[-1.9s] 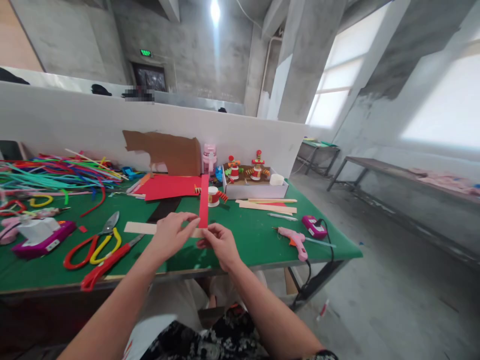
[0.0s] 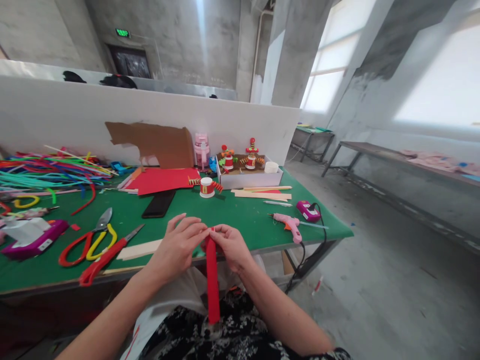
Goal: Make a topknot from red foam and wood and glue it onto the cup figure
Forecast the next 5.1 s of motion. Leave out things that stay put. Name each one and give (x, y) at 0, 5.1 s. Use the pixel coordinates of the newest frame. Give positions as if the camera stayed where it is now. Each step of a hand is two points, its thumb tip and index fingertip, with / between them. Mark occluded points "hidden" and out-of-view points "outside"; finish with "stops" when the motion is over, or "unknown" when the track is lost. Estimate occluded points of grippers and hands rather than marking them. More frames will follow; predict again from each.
red foam strip: (212, 278) (245, 246)
pale wooden strip: (154, 247) (207, 232)

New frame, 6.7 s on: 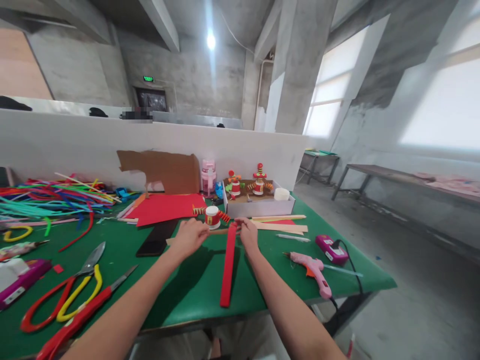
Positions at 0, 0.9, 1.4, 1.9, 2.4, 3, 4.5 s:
red foam strip: (229, 263) (213, 259) (244, 237) (202, 262) (199, 263) (200, 241) (185, 224)
pale wooden strip: (201, 235) (199, 231) (199, 196) (171, 222) (172, 218) (209, 194) (227, 197)
left hand: (207, 232)/(206, 238) (200, 229)/(199, 234) (206, 217)/(208, 222) (207, 221)/(206, 225) (211, 225)/(208, 227) (207, 222)/(206, 226) (214, 229)/(212, 227)
right hand: (240, 224)/(233, 221) (223, 227)/(218, 225) (216, 220)/(218, 222) (208, 226)/(205, 224) (210, 226)/(206, 228) (221, 217)/(221, 221) (215, 221)/(216, 224)

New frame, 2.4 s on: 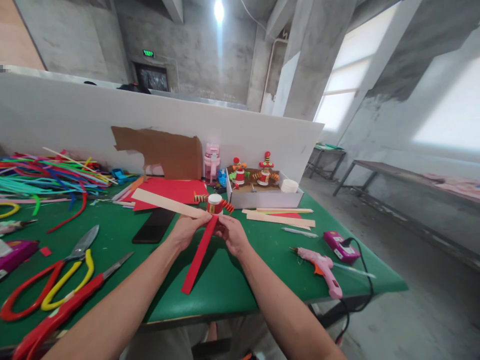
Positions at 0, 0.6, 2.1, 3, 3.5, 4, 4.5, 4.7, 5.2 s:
red foam strip: (200, 253) (202, 231) (186, 212) (188, 209) (190, 209) (191, 206) (236, 187) (241, 186) (230, 188)
pale wooden strip: (173, 205) (214, 181) (233, 186) (199, 260) (197, 258) (190, 255) (199, 203) (203, 196) (184, 207)
left hand: (215, 215)/(212, 217) (212, 212)/(210, 216) (219, 219)/(216, 217) (221, 222)/(218, 219) (220, 218)/(216, 221) (221, 226)/(218, 223) (208, 215)/(208, 218) (216, 216)/(216, 221) (221, 217)/(216, 220)
right hand: (215, 215)/(210, 217) (226, 206)/(226, 211) (220, 211)/(221, 214) (216, 217)/(219, 218) (218, 216)/(218, 220) (215, 220)/(215, 224) (229, 208)/(231, 212) (230, 207)/(232, 211) (219, 214)/(221, 217)

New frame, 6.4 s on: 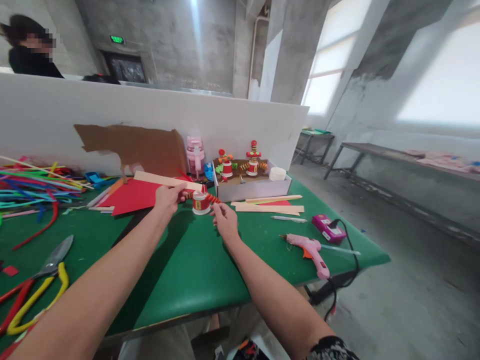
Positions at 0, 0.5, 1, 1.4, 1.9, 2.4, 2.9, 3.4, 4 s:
red foam strip: (154, 192) (177, 174) (202, 170) (199, 187) (167, 223) (165, 242) (184, 196) (224, 228) (231, 217)
pale wooden strip: (168, 181) (186, 167) (202, 172) (175, 181) (219, 241) (213, 239) (242, 243) (216, 261) (202, 261)
left hand: (188, 183)/(184, 185) (191, 175)/(186, 178) (200, 178)/(198, 182) (199, 188)/(194, 193) (211, 222)/(217, 226) (211, 222)/(218, 222) (158, 196)/(157, 194) (201, 210)/(199, 212) (204, 213)/(196, 216)
right hand: (212, 201)/(210, 210) (214, 202)/(210, 210) (213, 202)/(211, 210) (215, 196)/(211, 205) (213, 201)/(210, 206) (212, 203)/(210, 203) (220, 197)/(221, 199) (202, 213)/(203, 211) (201, 214)/(203, 213)

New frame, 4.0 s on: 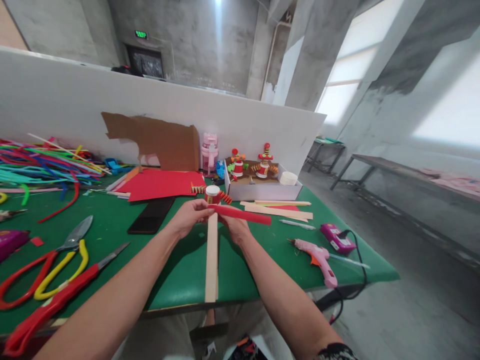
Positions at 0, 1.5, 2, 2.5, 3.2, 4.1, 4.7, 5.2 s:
red foam strip: (243, 215) (196, 175) (198, 185) (204, 184) (207, 183) (227, 176) (243, 195) (246, 198)
pale wooden strip: (212, 255) (243, 181) (247, 188) (249, 190) (185, 227) (189, 199) (203, 182) (207, 181)

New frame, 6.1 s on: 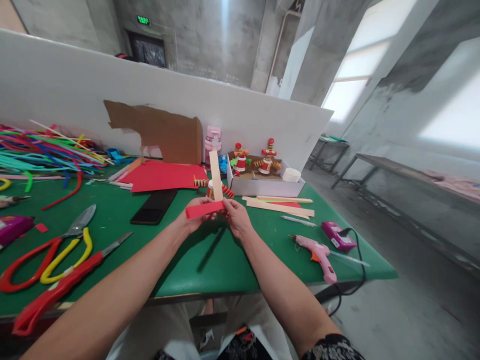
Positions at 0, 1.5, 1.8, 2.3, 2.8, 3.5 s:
red foam strip: (205, 209) (192, 201) (196, 196) (207, 192) (208, 188) (216, 182)
pale wooden strip: (216, 176) (227, 171) (231, 177) (238, 181) (247, 181) (236, 205)
left hand: (215, 206)/(216, 204) (224, 199)/(217, 202) (222, 194)/(218, 202) (223, 196)/(220, 201) (225, 202)/(219, 202) (223, 203)/(215, 202)

